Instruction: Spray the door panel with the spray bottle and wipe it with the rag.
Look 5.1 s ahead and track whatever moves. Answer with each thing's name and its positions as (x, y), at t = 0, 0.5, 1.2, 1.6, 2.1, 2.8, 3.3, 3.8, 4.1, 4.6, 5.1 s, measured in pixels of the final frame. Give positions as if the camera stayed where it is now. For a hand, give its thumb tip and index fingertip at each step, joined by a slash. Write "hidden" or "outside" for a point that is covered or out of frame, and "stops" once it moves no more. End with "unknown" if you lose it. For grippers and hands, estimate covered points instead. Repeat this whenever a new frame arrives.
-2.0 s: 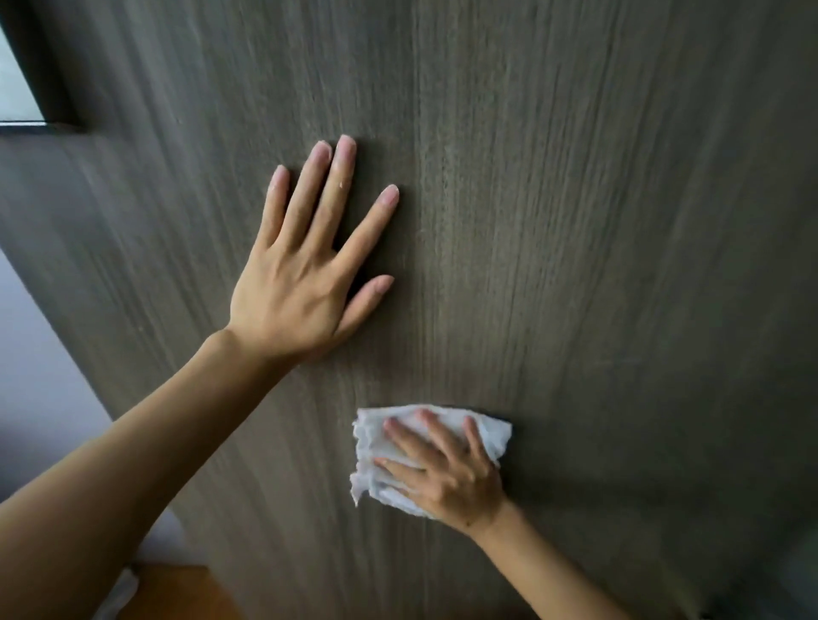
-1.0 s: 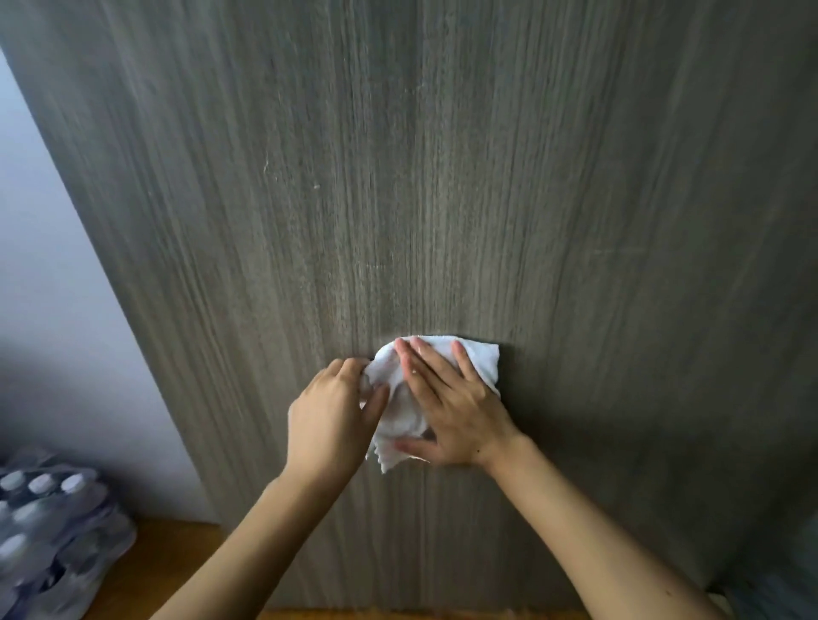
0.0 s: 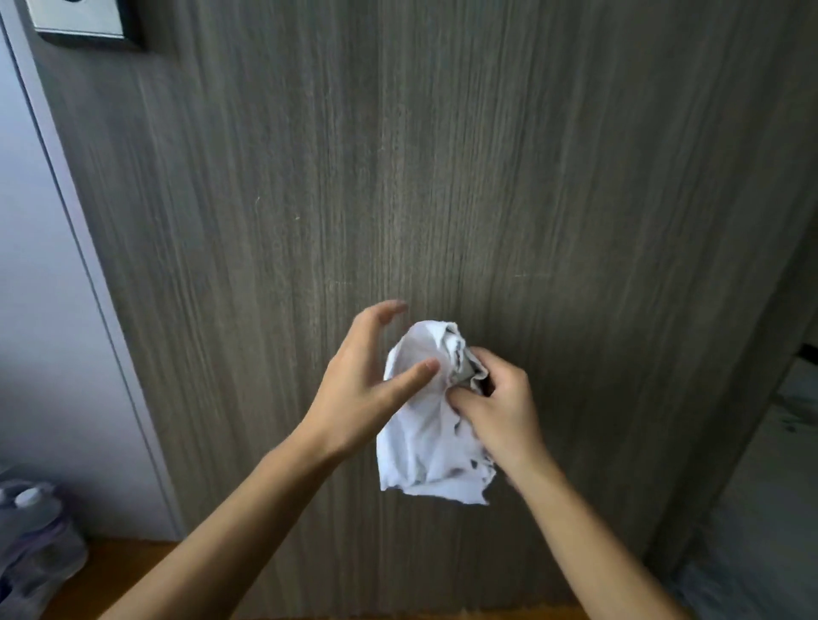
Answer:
white rag: (432, 419) (528, 336) (529, 276) (482, 283) (489, 262) (402, 292) (345, 421) (378, 97) (248, 294) (237, 225) outside
left hand: (440, 368)/(422, 313) (517, 297)/(508, 289) (469, 185)/(476, 130) (444, 177)/(452, 110) (404, 227)/(420, 172) (324, 301)/(335, 251) (315, 289)/(327, 242) (210, 67)/outside (163, 31)/outside (172, 39)/outside (178, 35)/outside
right hand: (445, 390)/(436, 366) (552, 316)/(555, 296) (458, 274)/(526, 228) (414, 294)/(445, 246) (419, 263)/(461, 221) (339, 312)/(355, 264) (321, 443)/(301, 414) (296, 97)/(325, 28) (236, 335)/(206, 288) (191, 247)/(171, 195) outside

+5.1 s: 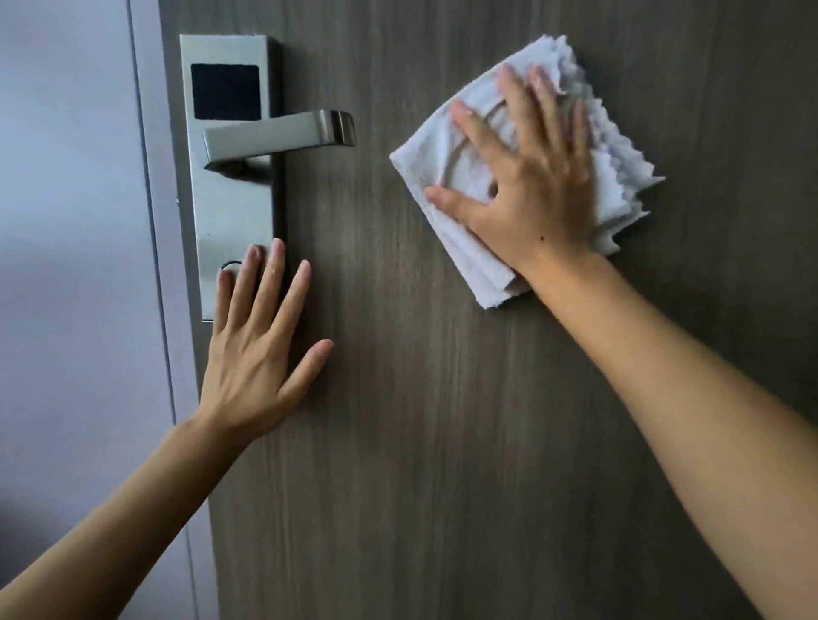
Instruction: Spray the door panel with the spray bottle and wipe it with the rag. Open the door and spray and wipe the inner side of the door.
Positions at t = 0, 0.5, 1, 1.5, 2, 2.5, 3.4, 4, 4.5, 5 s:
white rag: (521, 166) (501, 312) (603, 193) (611, 131) (491, 332) outside (599, 348) outside outside outside
left hand: (327, 327)/(299, 253) (422, 271)/(396, 196) (429, 240)/(397, 163) (430, 243)/(394, 163) (435, 229)/(387, 149) (548, 214)/(529, 138) (551, 335)/(537, 265) outside outside outside
right hand: (431, 185)/(457, 107) (456, 364)/(416, 307) (513, 200)/(536, 123) (524, 152)/(540, 68) (431, 358)/(422, 292) outside (523, 343)/(541, 328) outside outside outside

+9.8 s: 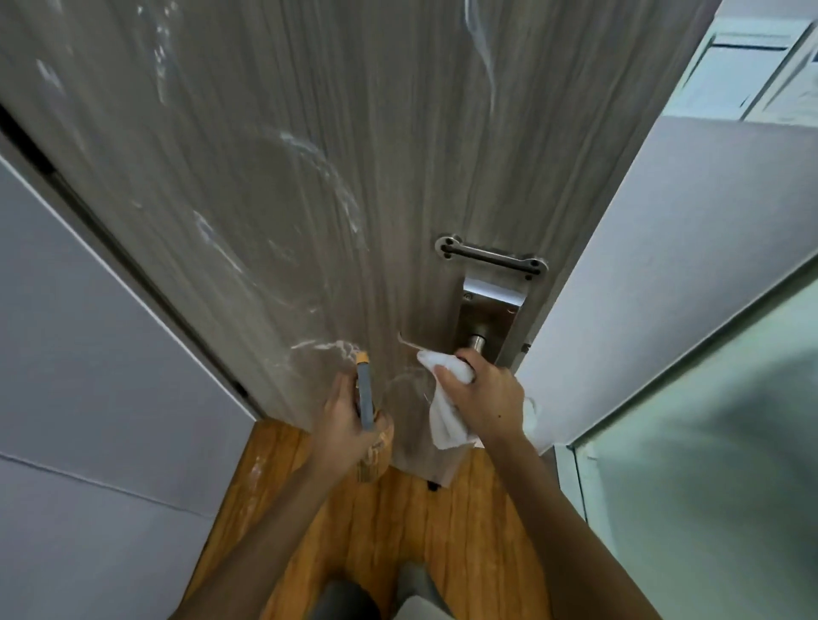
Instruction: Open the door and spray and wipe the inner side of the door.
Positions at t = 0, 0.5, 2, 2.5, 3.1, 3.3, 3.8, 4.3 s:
white rag: (460, 399) (476, 330) (402, 256) (419, 263) (455, 303) (457, 304) (458, 305) (550, 108)
amber spray bottle with gray trigger: (372, 437) (380, 386) (270, 301) (270, 276) (369, 259) (373, 269) (365, 268) (412, 178)
gray-brown wooden door: (364, 217) (381, 192) (309, 127) (314, 125) (314, 109) stops
left hand: (387, 414)/(367, 390) (394, 368)/(380, 338) (290, 276)/(275, 243) (292, 242)/(285, 209) (384, 225)/(372, 194) (385, 235)/(379, 213) (378, 231)/(369, 203) (429, 130)/(429, 81)
right hand: (441, 361)/(453, 354) (464, 295)/(475, 292) (377, 211)/(406, 224) (395, 222)/(423, 231) (428, 267)/(444, 268) (428, 269)/(444, 270) (430, 267)/(445, 263) (536, 62)/(560, 84)

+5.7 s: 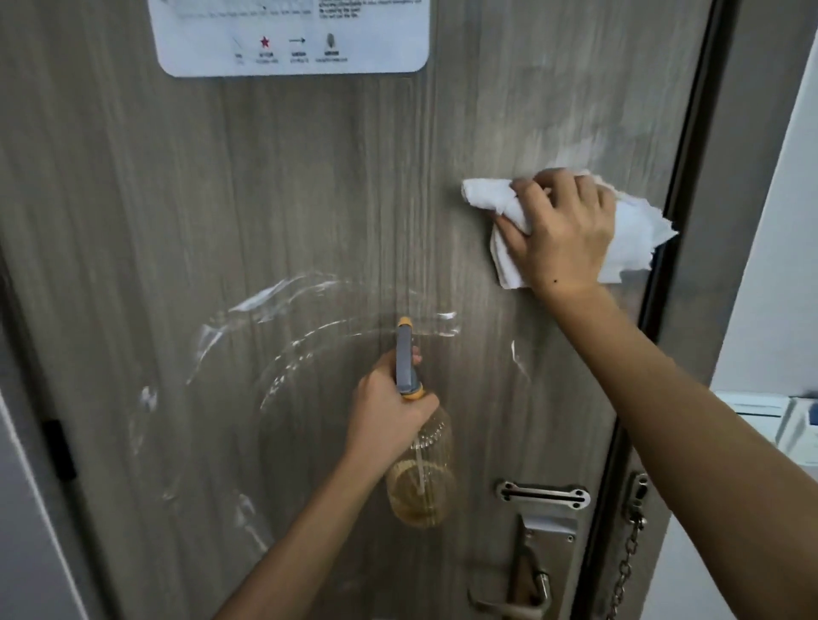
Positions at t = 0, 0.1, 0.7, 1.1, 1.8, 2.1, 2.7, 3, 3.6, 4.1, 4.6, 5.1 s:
white rag: (569, 230) (548, 229) (531, 227) (423, 187) (421, 188) (418, 191) (363, 286) (364, 294) (365, 295) (449, 467) (506, 614) (504, 619)
amber spray bottle with gray trigger: (418, 450) (423, 450) (349, 449) (287, 445) (255, 454) (237, 468) (204, 518) (190, 520) (153, 578) outside outside outside
left hand: (433, 397)/(426, 358) (439, 397)/(432, 360) (353, 398)/(350, 364) (293, 395)/(289, 372) (261, 406)/(258, 376) (240, 416)/(233, 395) (210, 463)/(197, 461) (185, 474)/(176, 447) (150, 526)/(142, 514) (232, 611)/(222, 604) outside outside
right hand: (504, 193)/(528, 187) (492, 192)/(515, 188) (477, 181)/(500, 184) (357, 162)/(383, 164) (351, 163)/(382, 165) (337, 170)/(381, 165) (285, 285)/(318, 276) (289, 295)/(319, 286) (296, 287)/(321, 285) (396, 453)/(412, 447) (458, 575)/(486, 593) (452, 582)/(487, 578)

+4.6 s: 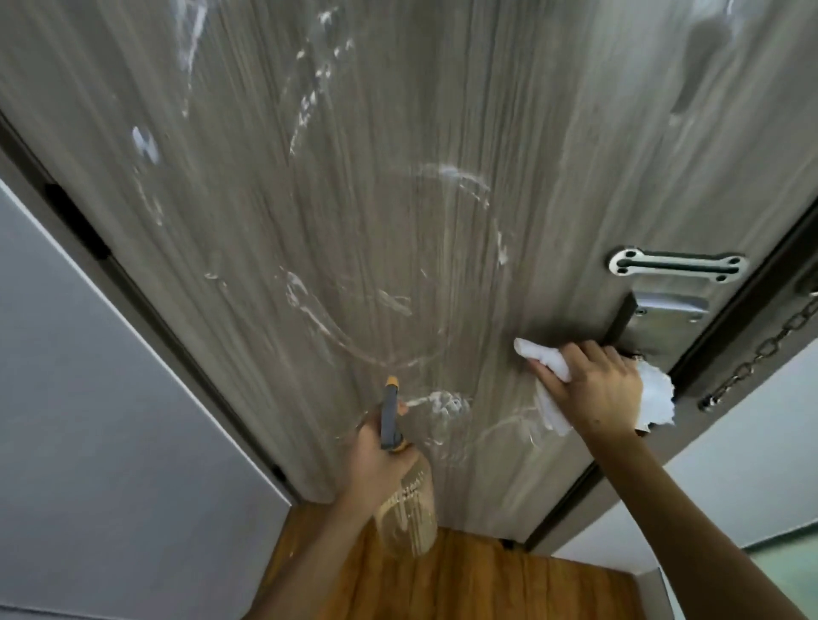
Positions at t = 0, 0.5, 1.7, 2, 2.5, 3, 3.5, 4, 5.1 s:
white rag: (596, 386) (589, 391) (590, 384) (571, 417) (608, 431) (607, 426) (487, 411) (468, 397) (472, 392)
amber spray bottle with gray trigger: (403, 483) (428, 460) (438, 490) (423, 513) (465, 507) (478, 498) (374, 508) (378, 501) (342, 448)
left hand: (411, 445)/(408, 424) (435, 435)/(434, 418) (444, 465)/(443, 452) (431, 485)/(430, 474) (481, 491)/(486, 468) (494, 479)/(496, 461) (377, 481)/(373, 470) (376, 476)/(373, 470) (343, 429)/(334, 409)
right hand: (540, 351)/(570, 367) (534, 356)/(573, 354) (529, 357)/(575, 338) (523, 388)/(560, 386) (569, 401)/(590, 396) (571, 394)/(589, 397) (453, 392)/(457, 393) (425, 383)/(437, 376) (430, 376)/(440, 368)

